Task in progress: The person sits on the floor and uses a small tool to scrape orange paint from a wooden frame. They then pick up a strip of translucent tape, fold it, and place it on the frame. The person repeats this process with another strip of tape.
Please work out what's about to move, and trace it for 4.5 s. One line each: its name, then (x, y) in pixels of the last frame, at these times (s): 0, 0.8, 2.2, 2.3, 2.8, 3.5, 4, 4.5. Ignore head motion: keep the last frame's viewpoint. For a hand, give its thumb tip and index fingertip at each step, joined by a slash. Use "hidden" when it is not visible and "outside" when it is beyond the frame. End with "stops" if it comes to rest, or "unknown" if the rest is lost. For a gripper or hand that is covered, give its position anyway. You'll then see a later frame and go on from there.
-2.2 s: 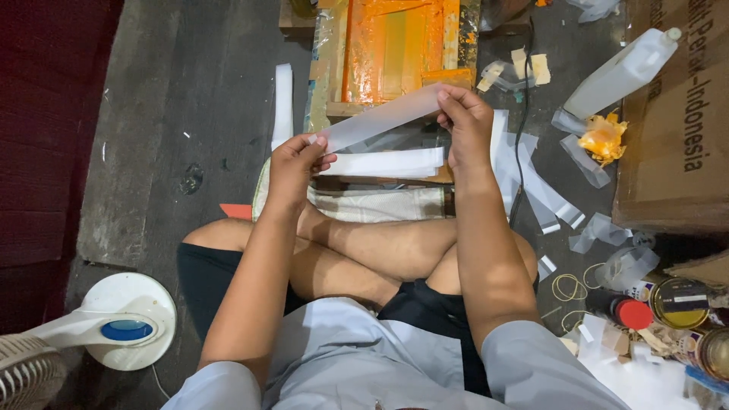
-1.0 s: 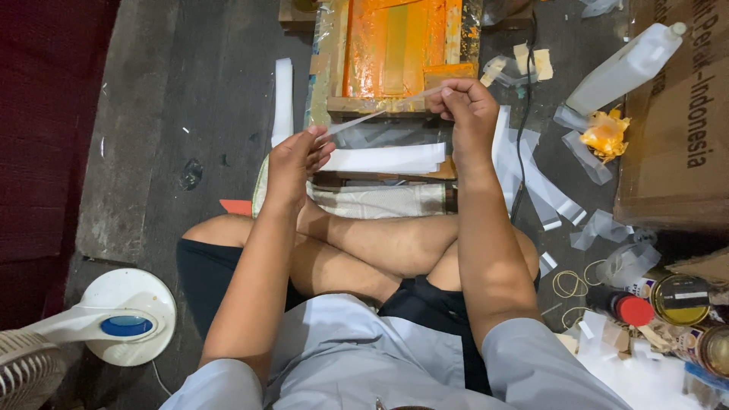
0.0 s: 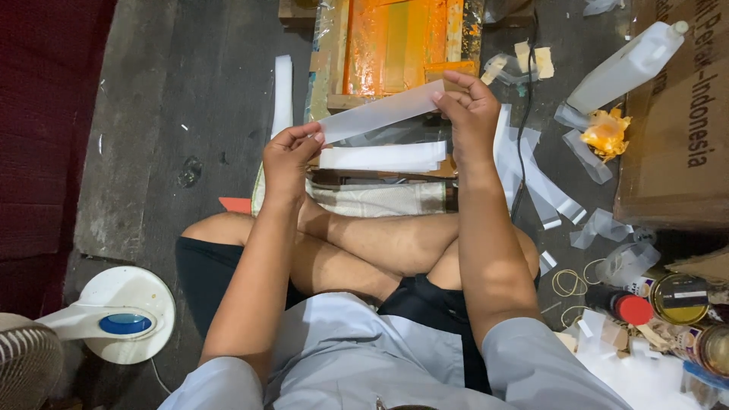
translucent tape strip: (379, 113) (391, 112) (381, 112) (378, 112) (366, 113) (362, 111) (371, 91) (395, 100)
left hand: (321, 136)/(318, 126) (331, 136)/(323, 126) (326, 140)/(316, 134) (322, 139)/(312, 133) (309, 136)/(300, 132) (302, 123)/(284, 108) (355, 97)/(355, 65) (431, 98)/(433, 73)
right hand: (435, 93)/(446, 73) (394, 113)/(394, 91) (396, 105)/(400, 109) (399, 104)/(403, 108) (416, 95)/(418, 98) (428, 96)/(428, 93) (439, 97)/(442, 94) (427, 98)/(429, 99)

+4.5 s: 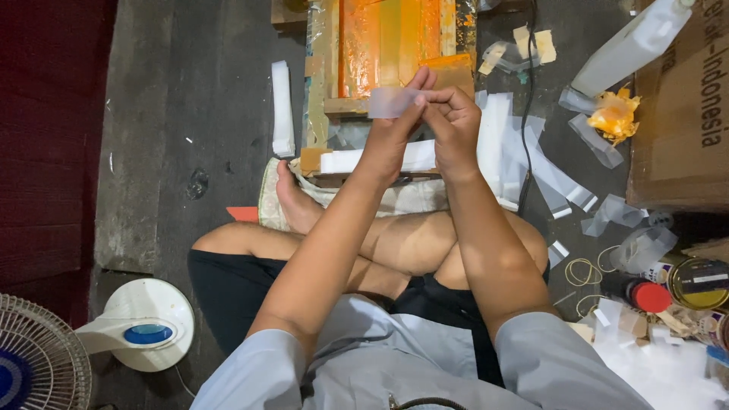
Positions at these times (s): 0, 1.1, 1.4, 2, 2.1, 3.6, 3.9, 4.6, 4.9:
translucent tape strip: (387, 102) (371, 98) (364, 96) (373, 93) (373, 94) (402, 102) (417, 113) (423, 120) (426, 122)
left hand: (423, 98)/(425, 72) (358, 89)/(368, 68) (337, 90)/(348, 67) (307, 91)/(317, 69) (308, 91)/(318, 69) (330, 104)/(345, 80) (349, 110)/(364, 88) (376, 121)/(379, 97) (379, 122)/(382, 99)
right hand: (420, 98)/(422, 99) (430, 95)/(434, 94) (435, 94)/(437, 91) (443, 91)/(446, 87) (444, 91)/(447, 86) (415, 113)/(411, 65) (394, 125)/(397, 67) (385, 122)/(387, 76) (389, 120)/(389, 76)

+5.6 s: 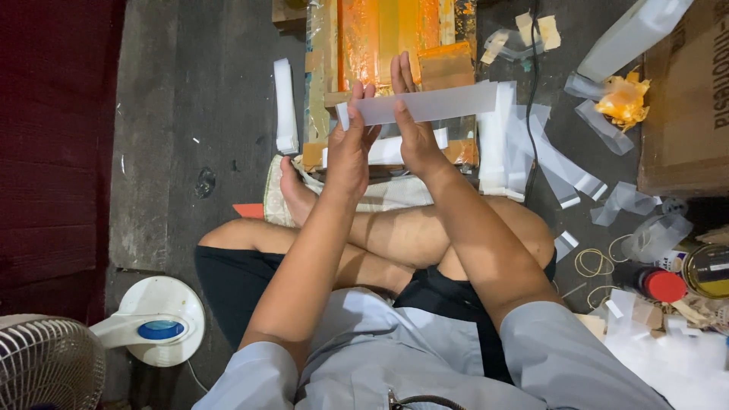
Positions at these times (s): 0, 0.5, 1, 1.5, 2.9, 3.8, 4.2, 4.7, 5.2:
translucent tape strip: (418, 106) (379, 102) (358, 99) (337, 101) (372, 99) (381, 97) (383, 95) (373, 102) (370, 96)
left hand: (350, 107)/(358, 84) (313, 104)/(318, 83) (291, 103)/(296, 84) (303, 107)/(313, 84) (310, 117)/(312, 109) (314, 111)/(323, 108) (317, 111)/(320, 106) (322, 117)/(315, 111) (315, 111)/(302, 82)
right hand: (400, 99)/(396, 58) (410, 93)/(409, 53) (427, 86)/(429, 45) (413, 89)/(414, 61) (436, 82)/(433, 75) (460, 77)/(447, 77) (454, 82)/(452, 82) (439, 95)/(446, 78) (445, 92)/(448, 78)

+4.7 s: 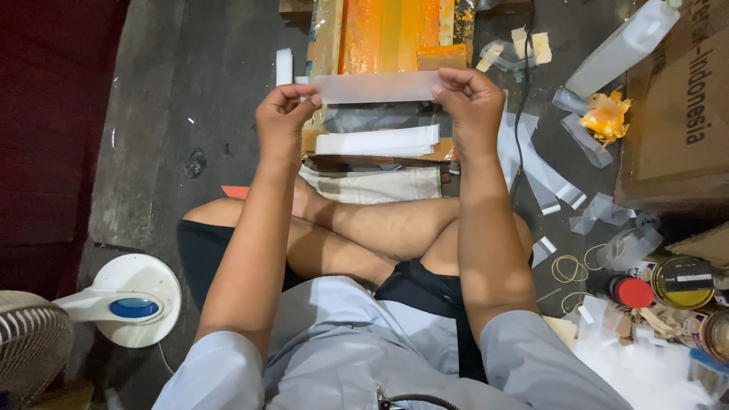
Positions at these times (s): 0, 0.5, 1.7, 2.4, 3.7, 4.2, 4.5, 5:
translucent tape strip: (370, 88) (368, 82) (392, 82) (396, 64) (403, 72) (409, 86) (412, 94) (412, 91)
left hand: (320, 98)/(313, 91) (313, 90)/(303, 63) (419, 58)/(426, 34) (342, 46)/(348, 25) (338, 58)/(353, 36) (364, 77)/(361, 49) (372, 86)/(369, 59) (363, 82)/(361, 56)
right hand: (434, 88)/(441, 71) (440, 85)/(443, 71) (435, 80)/(445, 63) (468, 64)/(481, 49) (426, 78)/(423, 50) (383, 95)/(388, 50) (381, 95)/(379, 56) (389, 89)/(398, 48)

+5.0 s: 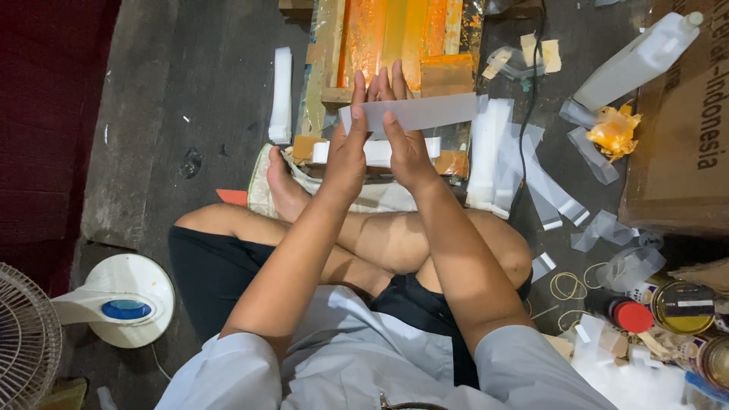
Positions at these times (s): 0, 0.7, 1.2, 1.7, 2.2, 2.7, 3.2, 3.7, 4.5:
translucent tape strip: (410, 113) (378, 106) (361, 103) (360, 103) (364, 113) (320, 135) (287, 86) (278, 94) (267, 97)
left hand: (358, 104)/(358, 72) (307, 104)/(304, 71) (292, 102)/(291, 72) (292, 101)/(292, 72) (299, 122)/(299, 113) (268, 148)/(267, 137) (252, 127)/(253, 119) (258, 138)/(262, 129) (263, 136)/(255, 124)
right hand: (386, 111)/(397, 65) (404, 102)/(403, 62) (417, 98)/(414, 56) (419, 99)/(403, 81) (411, 104)/(407, 104) (351, 139)/(346, 132) (282, 69)/(277, 57) (266, 57)/(261, 54) (257, 111)/(241, 84)

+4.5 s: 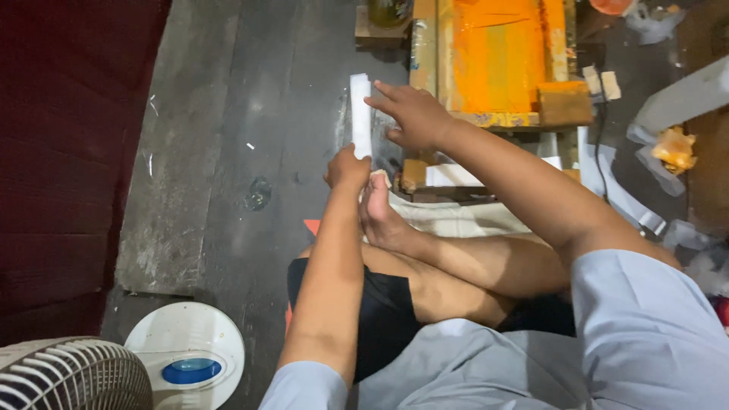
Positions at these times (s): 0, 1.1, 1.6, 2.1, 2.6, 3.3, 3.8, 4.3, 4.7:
stack of white tape strips: (473, 174) (487, 171) stops
left hand: (367, 157)/(350, 146) (455, 179)/(454, 144) (464, 175)/(462, 146) (463, 177)/(456, 151) stops
right hand: (389, 130)/(370, 103) (539, 158)/(536, 138) (542, 161)/(535, 139) (541, 172)/(536, 148) stops

